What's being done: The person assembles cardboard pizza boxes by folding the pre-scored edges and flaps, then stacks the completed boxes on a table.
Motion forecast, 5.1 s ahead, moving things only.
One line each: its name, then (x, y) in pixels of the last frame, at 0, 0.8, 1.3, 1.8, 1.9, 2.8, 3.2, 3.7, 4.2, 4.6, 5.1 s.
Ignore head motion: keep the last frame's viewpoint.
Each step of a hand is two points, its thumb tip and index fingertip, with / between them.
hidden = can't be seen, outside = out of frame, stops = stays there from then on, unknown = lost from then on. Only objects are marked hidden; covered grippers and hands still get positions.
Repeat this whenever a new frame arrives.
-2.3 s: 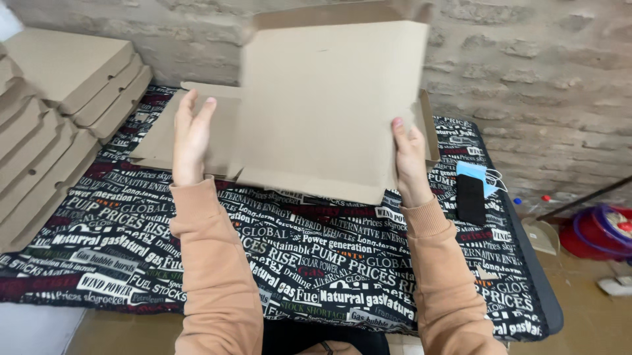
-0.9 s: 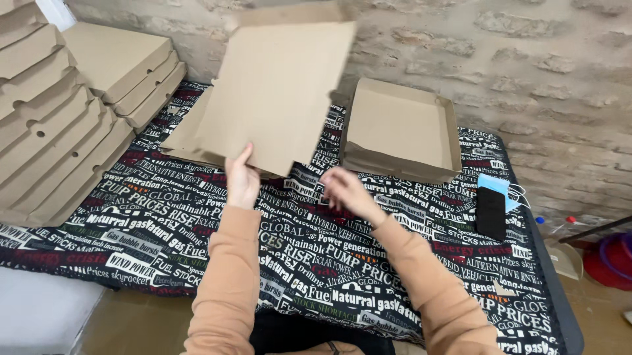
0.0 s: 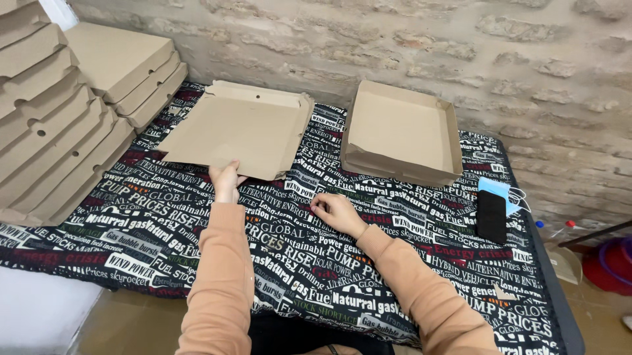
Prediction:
brown cardboard pizza box tray: (401, 128) (401, 128) (401, 128) (401, 128) (401, 128) (404, 130) (418, 113) (355, 147) (283, 178) (305, 165) (300, 170)
left hand: (236, 157)/(216, 158) (231, 168)/(198, 166) (266, 166)/(261, 147) (318, 188)/(324, 187) (317, 187)/(323, 186) (313, 181)/(318, 180) (314, 182)/(318, 180) (315, 163)/(313, 151) (326, 148)/(343, 144) (337, 131)/(359, 121) (376, 157)/(390, 144)
right hand: (312, 209)/(311, 207) (312, 211)/(311, 209) (310, 207)/(309, 205) (311, 210)/(313, 208) (310, 211)/(312, 208) (363, 163)/(367, 156) (374, 145)/(386, 148) (410, 160)/(417, 152) (386, 190)/(391, 160) (421, 157)/(419, 138) (401, 152)/(406, 140)

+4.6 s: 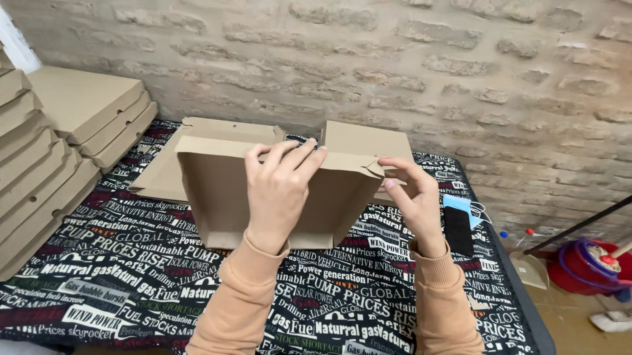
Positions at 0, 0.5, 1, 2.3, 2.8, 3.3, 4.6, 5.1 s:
brown cardboard pizza box tray: (276, 195) (272, 200) (272, 196) (309, 200) (323, 172) (274, 201) (268, 199) (298, 186)
left hand: (304, 162)/(324, 152) (343, 184)/(354, 171) (359, 185)/(359, 175) (287, 174)/(304, 132) (246, 143)/(250, 138) (324, 168)/(336, 163) (346, 171)/(351, 166) (289, 146)/(291, 107)
right hand: (382, 181)/(379, 164) (365, 177)/(368, 166) (381, 176)/(363, 169) (395, 175)/(402, 162) (422, 175)/(417, 150) (376, 184)/(375, 169) (378, 180)/(384, 154) (348, 188)/(346, 180)

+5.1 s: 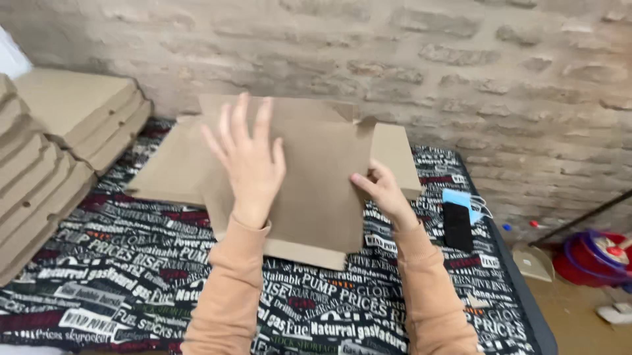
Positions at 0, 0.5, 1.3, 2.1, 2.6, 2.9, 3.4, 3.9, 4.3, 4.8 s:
brown cardboard pizza box tray: (291, 179) (325, 150) (336, 139) (196, 139) (198, 161) (200, 157) (200, 155) (200, 138) stops
brown cardboard pizza box lid: (392, 156) (392, 156) (392, 156) (392, 156) (392, 156) (392, 156) (392, 156) (392, 156) (363, 143) (372, 136)
left hand: (279, 139)/(278, 99) (257, 145)/(246, 146) (272, 168)/(263, 159) (183, 170)/(163, 170) (183, 179)/(151, 187) (189, 177)/(155, 183) (193, 186)/(152, 185) (236, 182)/(226, 180) (298, 209)/(302, 202) (294, 208)/(298, 202)
right hand: (343, 180)/(341, 172) (396, 142)/(396, 144) (396, 141)/(396, 140) (300, 208)/(294, 197) (294, 223)/(288, 218) (294, 222)/(288, 217) (292, 222)/(287, 218) (315, 202)/(310, 191) (352, 179)/(351, 162) (374, 160)/(377, 149)

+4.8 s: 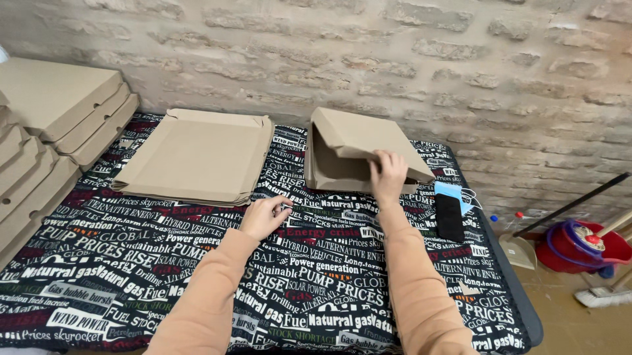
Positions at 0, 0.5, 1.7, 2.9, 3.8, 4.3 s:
brown cardboard pizza box lid: (367, 140) (402, 92) (259, 198) (275, 181) (301, 158) (253, 199)
left hand: (288, 212)/(293, 206) (319, 229)/(320, 208) (322, 164)/(336, 157) (239, 148)/(270, 139) (173, 136)/(103, 112) (333, 181)/(343, 165)
right hand: (368, 162)/(371, 151) (432, 137)/(448, 133) (354, 175)/(355, 143) (353, 189)/(351, 150) (387, 162)/(384, 142) (359, 191)/(354, 169)

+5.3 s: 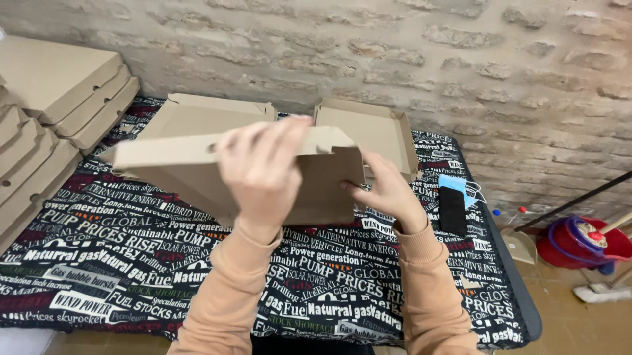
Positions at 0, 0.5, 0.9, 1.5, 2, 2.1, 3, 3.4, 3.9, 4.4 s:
brown cardboard pizza box lid: (257, 176) (273, 156) (278, 181) (292, 98) (221, 132) (227, 131) (169, 134) (191, 141) (197, 141) (205, 137)
left hand: (285, 136)/(317, 125) (174, 102)/(175, 102) (183, 100)/(183, 108) (239, 140)/(189, 124) (204, 176)/(204, 172) (193, 171)/(195, 172) (189, 159)/(166, 159) (180, 175)/(142, 174) (194, 184)/(158, 175) (247, 189)/(245, 186)
right hand: (349, 181)/(355, 126) (376, 143)/(375, 135) (361, 161)/(365, 159) (394, 130)/(382, 123) (334, 159)/(333, 151) (332, 158)/(331, 150) (282, 205)/(277, 197) (280, 216)/(273, 210) (279, 217)/(273, 213) (282, 212)/(276, 210)

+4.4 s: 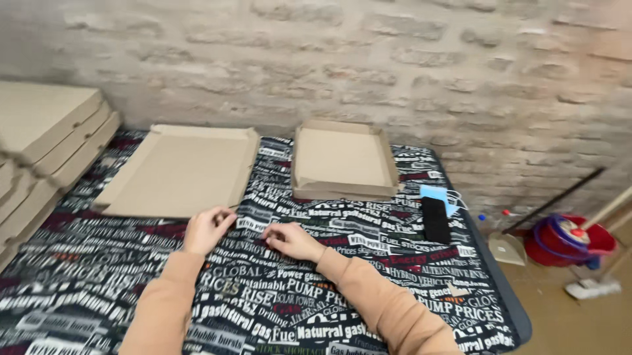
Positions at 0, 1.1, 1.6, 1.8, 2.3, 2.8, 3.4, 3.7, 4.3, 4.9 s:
brown cardboard pizza box tray: (345, 159) (344, 159) (291, 172) (250, 227) (232, 224) (234, 221) (267, 204) (263, 182) (237, 210) (251, 213)
left hand: (233, 217)/(231, 215) (234, 219)/(235, 220) (301, 177)/(308, 153) (330, 190)/(342, 179) (325, 198)/(325, 191) (316, 200)/(326, 192) (238, 169)/(193, 119) (173, 158)/(174, 154) (258, 156)/(277, 154) (310, 173)/(320, 169)
right hand: (269, 237)/(263, 236) (404, 158)/(403, 142) (384, 175)/(379, 150) (361, 192)/(348, 176) (334, 191)/(330, 183) (337, 191)/(337, 191) (360, 188)/(341, 176) (362, 167)/(356, 164) (346, 194)/(346, 166) (339, 189)/(345, 173)

